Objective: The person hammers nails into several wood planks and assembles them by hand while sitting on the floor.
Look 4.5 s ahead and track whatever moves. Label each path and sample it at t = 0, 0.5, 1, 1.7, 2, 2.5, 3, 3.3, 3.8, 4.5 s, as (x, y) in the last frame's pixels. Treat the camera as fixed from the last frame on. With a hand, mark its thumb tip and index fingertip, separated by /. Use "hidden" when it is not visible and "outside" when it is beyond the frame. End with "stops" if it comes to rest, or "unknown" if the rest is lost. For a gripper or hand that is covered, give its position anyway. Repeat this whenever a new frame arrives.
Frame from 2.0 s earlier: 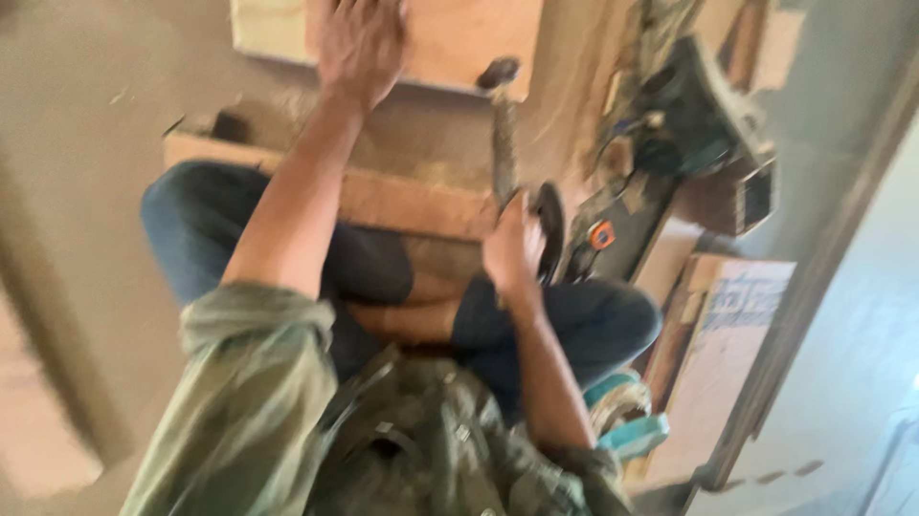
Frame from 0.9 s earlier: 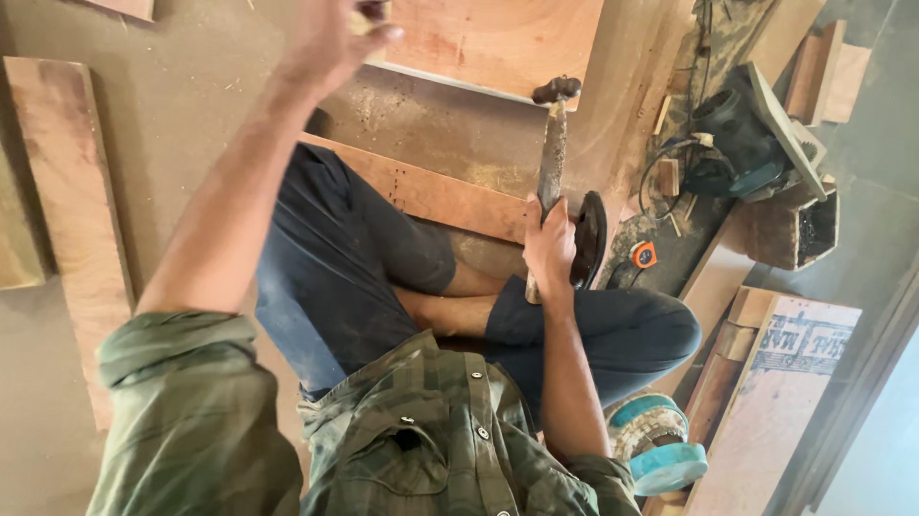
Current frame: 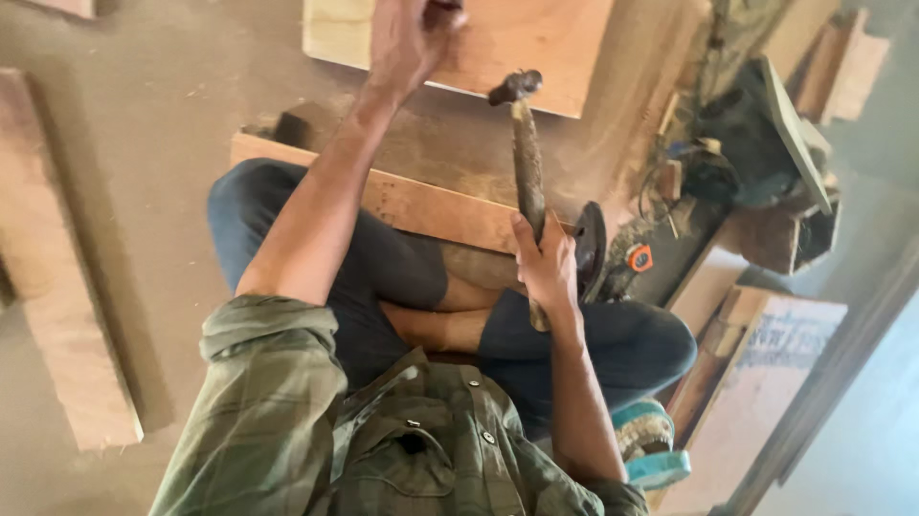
ball-peen hammer with wooden handle: (528, 182) (506, 209) (499, 203) (496, 204) (493, 199) (500, 202) (530, 189) (616, 115) (809, 220) (510, 92)
small metal nail: hidden hidden hidden hidden (187, 140) (302, 85) (410, 33) (473, 3) (479, 15) hidden
left hand: (457, 16)/outside (220, 112)/(218, 94) (225, 138)/(241, 134) (185, 143)/(204, 136) (186, 149)/(183, 146) (406, 18)/outside (467, 1)/outside outside outside (424, 29)/(434, 15)
right hand: (520, 218)/(526, 235) (491, 236)/(503, 248) (483, 232)/(501, 241) (485, 236)/(510, 230) (483, 234)/(511, 224) (488, 233)/(505, 231) (517, 231)/(518, 234) (565, 199)/(572, 188) (676, 211)/(647, 198) (497, 125)/(526, 132)

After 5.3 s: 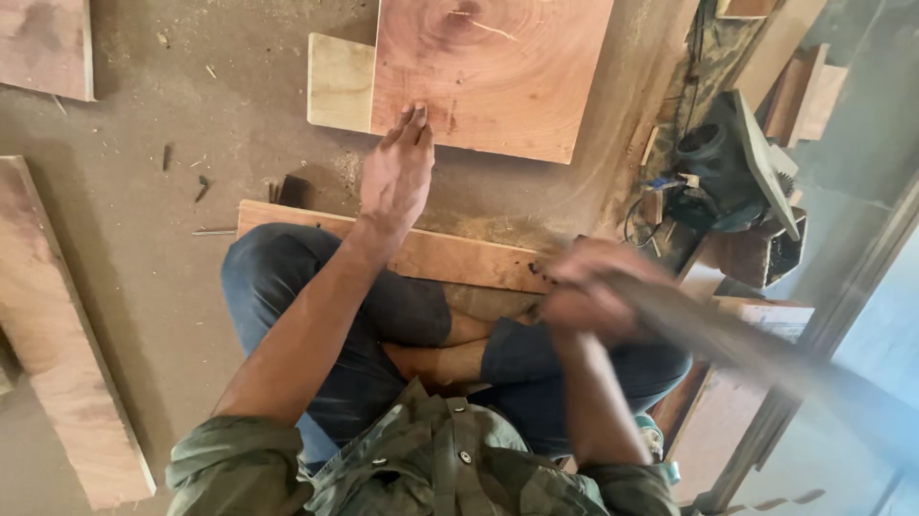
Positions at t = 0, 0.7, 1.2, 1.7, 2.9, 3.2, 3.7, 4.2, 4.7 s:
ball-peen hammer with wooden handle: (732, 348) (512, 175) (520, 209) (529, 238) (510, 227) (508, 225) (530, 227) (531, 179) (527, 189)
left hand: (416, 143)/(420, 123) (411, 153)/(416, 135) (231, 216)/(237, 191) (232, 239)/(238, 216) (253, 234)/(252, 214) (228, 227)/(217, 212) (213, 321)/(207, 311) (369, 332)/(377, 328) (641, 117)/(637, 111)
right hand: (548, 218)/(570, 203) (496, 220)/(522, 219) (506, 243)/(533, 230) (511, 262)/(524, 267) (492, 247)/(507, 259) (490, 247)/(505, 260) (517, 244)/(525, 246) (522, 222)/(535, 213) (537, 244)/(540, 222)

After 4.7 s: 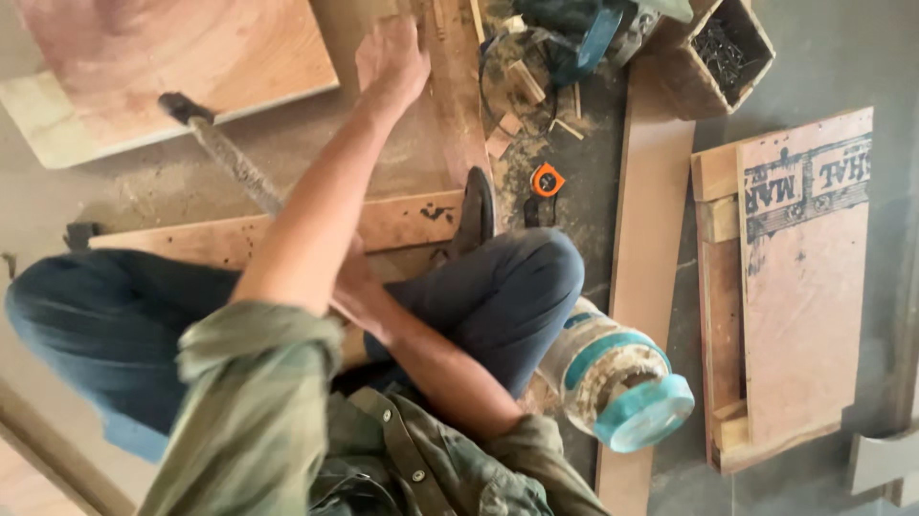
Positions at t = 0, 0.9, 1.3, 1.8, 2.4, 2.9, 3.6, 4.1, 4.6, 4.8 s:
ball-peen hammer with wooden handle: (247, 178) (247, 192) (225, 186) (119, 65) (331, 191) (360, 261) (196, 81) (197, 83) (260, 111) (232, 104)
small metal nail: hidden hidden (157, 4) outside (124, 7) (124, 7) hidden hidden hidden hidden
left hand: (415, 44)/(414, 36) outside outside outside outside (96, 25)/(91, 1) (94, 59)/(77, 26) (79, 57)/(60, 24) (77, 58)/(51, 17) (84, 59)/(57, 18)
right hand: (288, 239)/(299, 211) (251, 239)/(288, 226) (228, 241)/(245, 255) (128, 177)/(157, 164) (193, 162)/(245, 167) (226, 182)/(282, 165) (213, 137)/(253, 143) (206, 145)/(247, 149) (260, 152)/(302, 148) (232, 148)/(277, 155)

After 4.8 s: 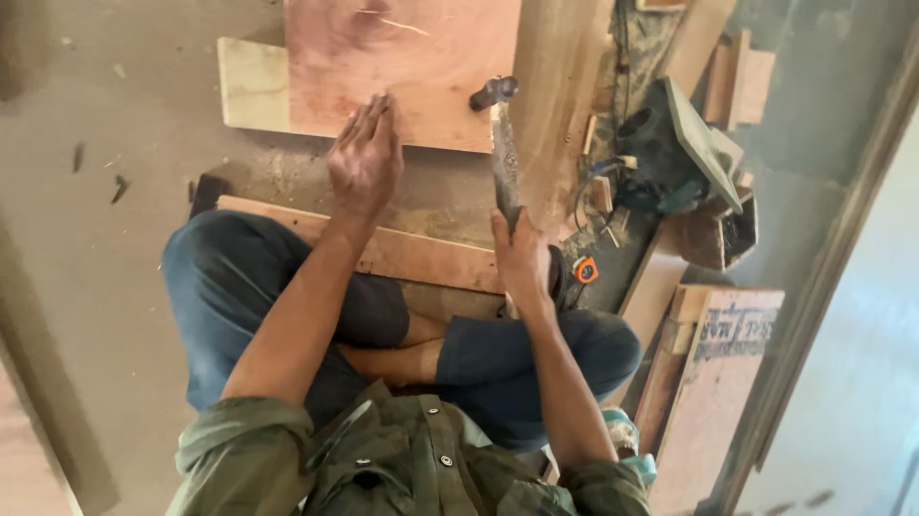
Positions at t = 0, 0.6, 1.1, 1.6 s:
ball-peen hammer with wooden handle: (504, 178) (500, 172) (576, 188) (573, 198)
left hand: (393, 128)/(389, 96) (388, 127)/(383, 98) (357, 111)/(300, 58) (369, 76)/(299, 7)
right hand: (496, 210)/(513, 218) (482, 209)/(506, 207) (551, 219)/(583, 204) (510, 204)/(547, 176)

